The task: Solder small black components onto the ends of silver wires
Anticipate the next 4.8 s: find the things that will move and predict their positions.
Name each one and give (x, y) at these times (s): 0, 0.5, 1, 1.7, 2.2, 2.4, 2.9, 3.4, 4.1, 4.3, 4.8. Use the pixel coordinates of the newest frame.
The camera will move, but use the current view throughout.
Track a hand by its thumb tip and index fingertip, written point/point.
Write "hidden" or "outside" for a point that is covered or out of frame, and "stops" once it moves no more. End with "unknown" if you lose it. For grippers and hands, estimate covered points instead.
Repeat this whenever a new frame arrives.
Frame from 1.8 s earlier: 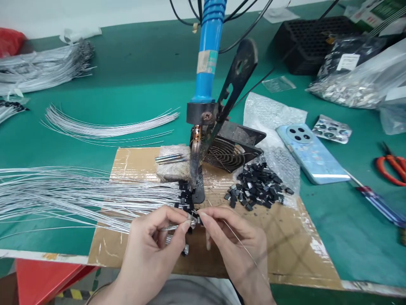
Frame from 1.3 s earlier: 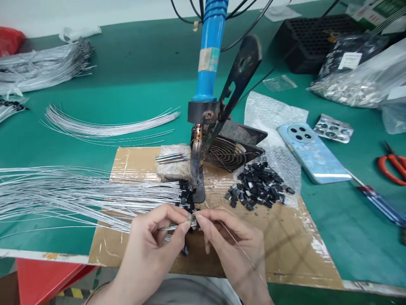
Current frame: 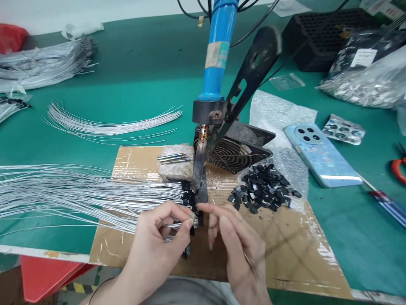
solder wire: (246, 258) (243, 247) (237, 233) stops
silver wire pair: (173, 225) (172, 210) (173, 200) (173, 197) (173, 198) stops
small black component: (195, 219) (192, 204) (194, 194) (194, 192) (194, 194) stops
left hand: (191, 220)/(192, 231) (188, 206)/(190, 215) (189, 195)/(189, 202) (189, 192)/(190, 199) (189, 193)/(190, 200) stops
right hand: (218, 216)/(201, 209) (222, 214)/(223, 235) (213, 204)/(217, 221) (213, 202)/(219, 221) (213, 203)/(219, 221) (213, 204)/(218, 220) (212, 203)/(216, 221) (209, 205)/(215, 221) stops

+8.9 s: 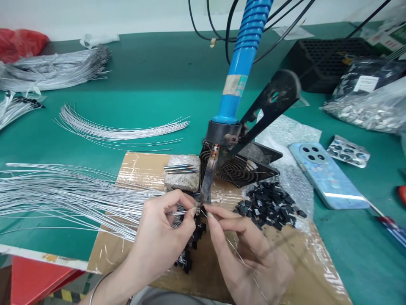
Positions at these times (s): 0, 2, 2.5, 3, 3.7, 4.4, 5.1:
solder wire: (237, 252) hidden (340, 263) hidden hidden (228, 267) (231, 260)
silver wire pair: hidden hidden (143, 128) (114, 197) (161, 227) (169, 237) (178, 235)
left hand: (192, 209)/(194, 218) (154, 148)/(159, 142) (149, 128)/(152, 128) (145, 214)/(142, 224) (175, 224)/(175, 234) (185, 243)/(180, 255) (192, 235)/(194, 245)

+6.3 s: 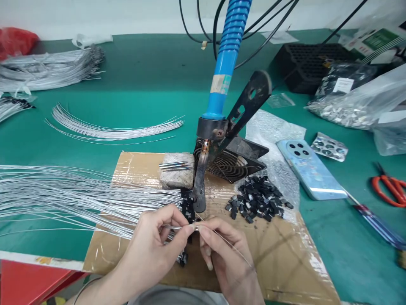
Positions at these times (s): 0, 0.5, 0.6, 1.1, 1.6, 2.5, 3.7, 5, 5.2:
solder wire: (227, 243) (227, 245) (227, 245) (229, 242) (229, 244) (230, 244) (229, 243) (267, 259) (268, 258)
left hand: (189, 223)/(186, 237) (189, 224)/(185, 239) (189, 224)/(185, 238) (190, 226)/(186, 242) (189, 224)/(185, 238) (189, 223)/(188, 239) (188, 224)/(187, 239) (186, 220)/(188, 225) (186, 222)/(189, 228)
right hand: (202, 228)/(196, 232) (203, 231)/(195, 232) (203, 230)/(195, 230) (203, 230)/(196, 237) (205, 228)/(196, 232) (204, 225)/(198, 235) (203, 227)/(200, 235) (237, 220)/(236, 214) (237, 218)/(234, 217)

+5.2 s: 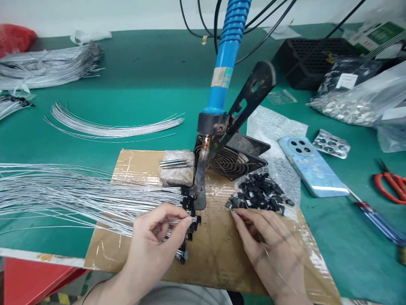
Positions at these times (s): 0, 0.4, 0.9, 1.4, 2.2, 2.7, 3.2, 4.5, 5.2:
solder wire: (268, 254) (269, 246) (248, 244) (242, 244) (237, 246) (236, 245) (235, 248) (237, 243) (238, 241)
silver wire pair: (173, 221) (173, 220) (174, 219) (173, 222) (171, 223) (172, 224) (174, 222) (175, 204) (175, 200)
small black component: (232, 210) (226, 220) (209, 221) (200, 219) (195, 221) (194, 222) (195, 220) (194, 200) (194, 197)
left hand: (186, 219)/(189, 225) (187, 217)/(190, 224) (187, 215)/(190, 223) (189, 220)/(192, 228) (190, 220)/(191, 230) (190, 222)/(191, 231) (191, 219)/(190, 228) (190, 201)/(188, 208) (189, 198)/(188, 204)
right hand: (237, 215)/(234, 214) (228, 222)/(232, 217) (211, 214)/(209, 218) (205, 215)/(203, 217) (199, 218)/(198, 221) (199, 218)/(198, 220) (211, 216)/(200, 211) (213, 213)/(218, 231) (213, 212)/(220, 230)

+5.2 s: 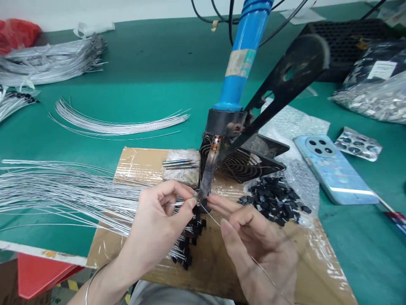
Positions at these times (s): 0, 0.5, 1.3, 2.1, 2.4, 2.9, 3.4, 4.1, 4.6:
solder wire: (249, 254) (249, 253) (248, 254) (246, 254) (244, 252) (240, 248) (237, 245) (235, 247) (234, 248)
right hand: (220, 219)/(227, 240) (219, 217)/(225, 237) (219, 217)/(223, 236) (218, 217)/(221, 234) (218, 218)/(225, 239) (216, 218)/(222, 236) (214, 218)/(218, 234) (212, 221)/(219, 238) (212, 224)/(216, 235)

